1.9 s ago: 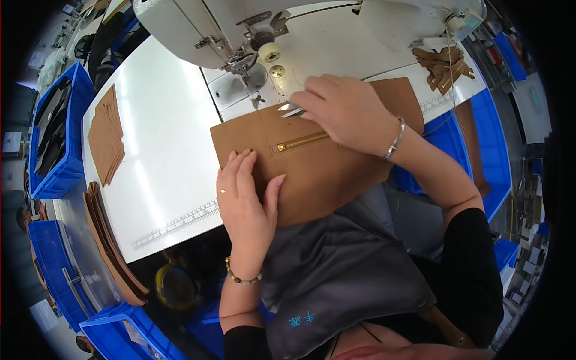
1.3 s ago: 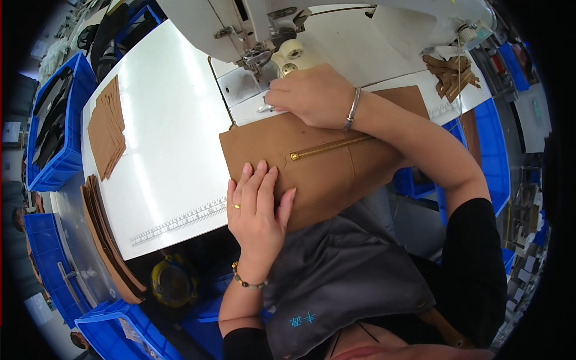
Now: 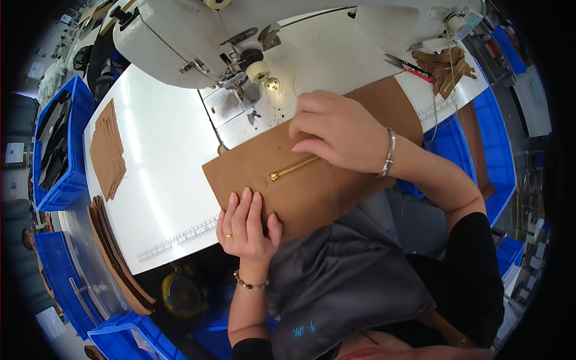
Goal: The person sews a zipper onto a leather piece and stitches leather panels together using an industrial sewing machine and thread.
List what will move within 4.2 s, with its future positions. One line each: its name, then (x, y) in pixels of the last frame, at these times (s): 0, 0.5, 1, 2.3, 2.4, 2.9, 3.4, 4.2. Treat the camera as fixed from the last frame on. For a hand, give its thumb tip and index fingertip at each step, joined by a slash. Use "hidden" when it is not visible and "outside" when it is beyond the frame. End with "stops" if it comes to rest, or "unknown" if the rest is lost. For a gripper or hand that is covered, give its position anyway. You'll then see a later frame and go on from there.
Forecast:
brown leather panel with sewn-in zipper: (312, 169) (317, 163) (316, 161) (316, 227) (319, 225) (483, 132) (470, 138) (470, 138)
left hand: (269, 212)/(253, 193) (270, 210)/(256, 192) (265, 206)/(253, 190) (250, 204)/(224, 196) (252, 208)/(225, 199) (279, 200)/(219, 195) (280, 200)/(224, 192) (289, 207)/(248, 188)
right hand: (300, 143)/(309, 137) (406, 161)/(407, 154) (345, 89)/(348, 86) (356, 261)/(361, 262) (355, 262)/(361, 263) (531, 164)/(531, 162) (493, 125)/(495, 120) (494, 61)/(495, 51)

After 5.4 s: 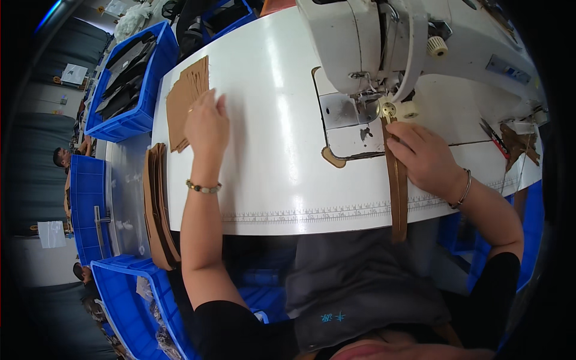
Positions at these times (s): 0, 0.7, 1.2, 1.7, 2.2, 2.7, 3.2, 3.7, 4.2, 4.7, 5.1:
brown zipper with gold teeth: (396, 175) (397, 176) (393, 194) (419, 189) (386, 169) (388, 173) (386, 171) (384, 162) (391, 176) (417, 226) (416, 226)
brown rectangular lining piece: (184, 103) (177, 116) (342, 184) (378, 186) (382, 186) (385, 184) (390, 184) (390, 178) (394, 174) (384, 163) (387, 166)
left hand: (222, 98)/(214, 91) (162, 120)/(160, 122) (314, 205)/(321, 187) (342, 198)/(331, 189) (339, 148)/(332, 143) (332, 155)/(358, 128) (351, 159)/(358, 124) (352, 146)/(356, 114) (356, 227)/(364, 213) (358, 229)/(367, 216) (363, 155)/(363, 124)
right hand: (398, 153)/(394, 143) (399, 154)/(394, 144) (390, 168)/(374, 157) (412, 150)/(394, 143) (374, 151)/(365, 131) (378, 148)/(373, 135) (382, 139)/(380, 133) (382, 132)/(380, 123) (382, 156)/(365, 143) (402, 237)/(379, 226) (400, 239)/(377, 224)

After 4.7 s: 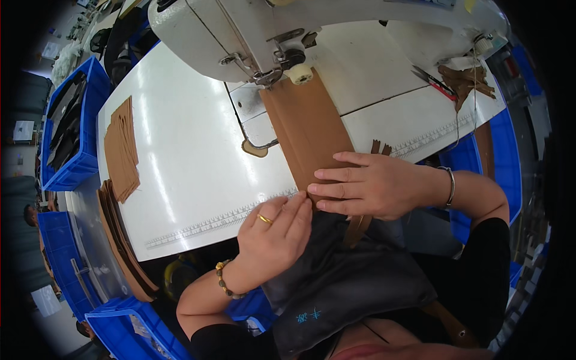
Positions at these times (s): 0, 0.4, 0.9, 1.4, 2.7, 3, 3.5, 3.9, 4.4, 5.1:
brown zipper with gold teeth: (367, 193) (367, 194) (308, 160) (304, 187) (308, 149) (306, 149) (303, 150) (308, 148) (308, 144) (295, 137)
brown rectangular lining piece: (311, 139) (314, 141) (323, 153) (317, 133) (329, 155) (329, 155) (329, 157) (332, 156) (332, 151) (320, 132)
left hand: (303, 214)/(307, 198) (290, 138)/(281, 107) (299, 151)/(281, 112) (298, 152)/(279, 109) (292, 157)/(273, 114) (292, 158)/(274, 114) (295, 161)/(274, 110) (297, 159)/(276, 110) (295, 152)/(274, 105) (293, 177)/(298, 148)
right hand: (356, 208)/(325, 204) (353, 211)/(322, 203) (304, 150)/(292, 134) (343, 216)/(345, 224) (302, 129)/(290, 118) (304, 131)/(288, 116) (307, 137)/(290, 119) (313, 138)/(290, 112) (311, 131)/(293, 111) (336, 219)/(324, 202)

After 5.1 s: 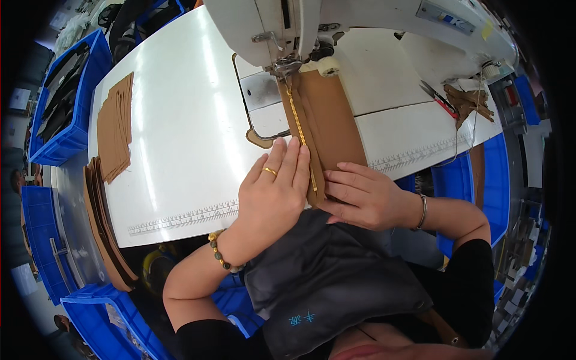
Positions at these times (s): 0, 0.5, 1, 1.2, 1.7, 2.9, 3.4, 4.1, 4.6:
brown zipper with gold teeth: (301, 133) (300, 133) (301, 134) (302, 138) (311, 142) (303, 143) hidden hidden (310, 179)
brown rectangular lining piece: (327, 130) (326, 131) (330, 139) (333, 153) (335, 145) (330, 156) (359, 179) (358, 181) (365, 180)
brown leather panel with slot: hidden hidden hidden hidden hidden (205, 188) (284, 196) (282, 195) (280, 171)
left hand: (294, 174)/(303, 144) (299, 178)/(304, 151) (297, 185)/(305, 153) (295, 185)/(306, 156) (128, 194)/(115, 187) (242, 210)/(241, 168) (317, 175)/(317, 120) (280, 128)/(283, 99) (271, 94)/(266, 79)
right hand: (333, 220)/(323, 201) (332, 220)/(319, 200) (318, 159)/(319, 139) (303, 140)/(290, 105) (312, 147)/(294, 100) (305, 152)/(290, 103) (312, 134)/(296, 115) (315, 136)/(305, 113) (320, 134)/(301, 111)

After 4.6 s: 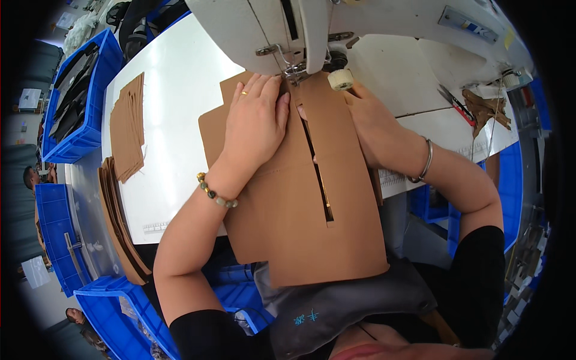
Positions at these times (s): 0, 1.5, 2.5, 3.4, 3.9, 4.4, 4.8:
brown zipper with gold teeth: (322, 184) (304, 101) (304, 101) (315, 147) stops
brown rectangular lining piece: (377, 187) (377, 187) (377, 187) (377, 180) (380, 178) (377, 165) (377, 165)
brown leather panel with slot: (292, 175) (293, 159) (291, 157) (295, 163) stops
left hand: (284, 96)/(279, 81) (293, 127)/(294, 98) (288, 120)/(296, 99) (307, 142)/(296, 101) (307, 138)/(295, 98) stops
right hand: (334, 138)/(314, 114) (333, 143)/(309, 110) (336, 142)/(314, 112) (319, 139)/(309, 103) (321, 138)/(309, 102) (319, 92)/(317, 82) (314, 84)/(318, 80)

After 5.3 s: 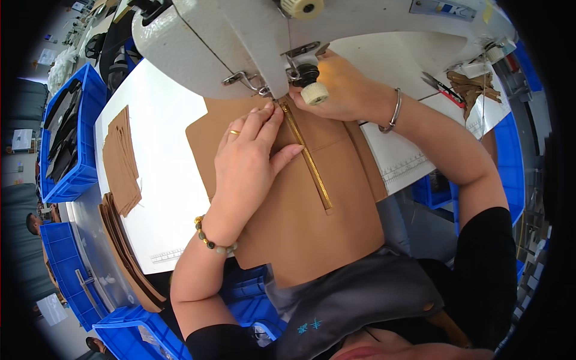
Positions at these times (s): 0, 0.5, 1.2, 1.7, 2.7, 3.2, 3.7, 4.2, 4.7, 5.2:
brown zipper with gold teeth: (307, 155) (306, 152) (307, 155) (307, 158) (304, 149) (302, 147) (299, 144) stops
brown rectangular lining piece: (369, 162) (367, 156) (371, 165) (373, 174) (369, 167) (366, 165) (367, 164) (351, 128) (352, 146) (353, 150)
brown leather panel with slot: (290, 171) (289, 169) (290, 172) (291, 172) (287, 164) (286, 162) (284, 161) (273, 156) (268, 158) (267, 157)
left hand: (294, 147)/(278, 111) (296, 148)/(276, 112) (295, 153)/(283, 117) (300, 160)/(287, 125) (294, 148)/(280, 116) (292, 146)/(278, 113) (298, 161)/(280, 118) (290, 221)/(292, 194) (259, 203)/(270, 188) (263, 206)/(274, 193)
right hand: (296, 93)/(297, 87) (324, 68)/(325, 68) (310, 100)/(305, 91) (302, 135)/(291, 114) (301, 133)/(289, 106) (300, 131)/(284, 103) (302, 116)/(308, 104) (368, 179)/(373, 173) (341, 199)/(328, 192) (344, 204)/(328, 194)

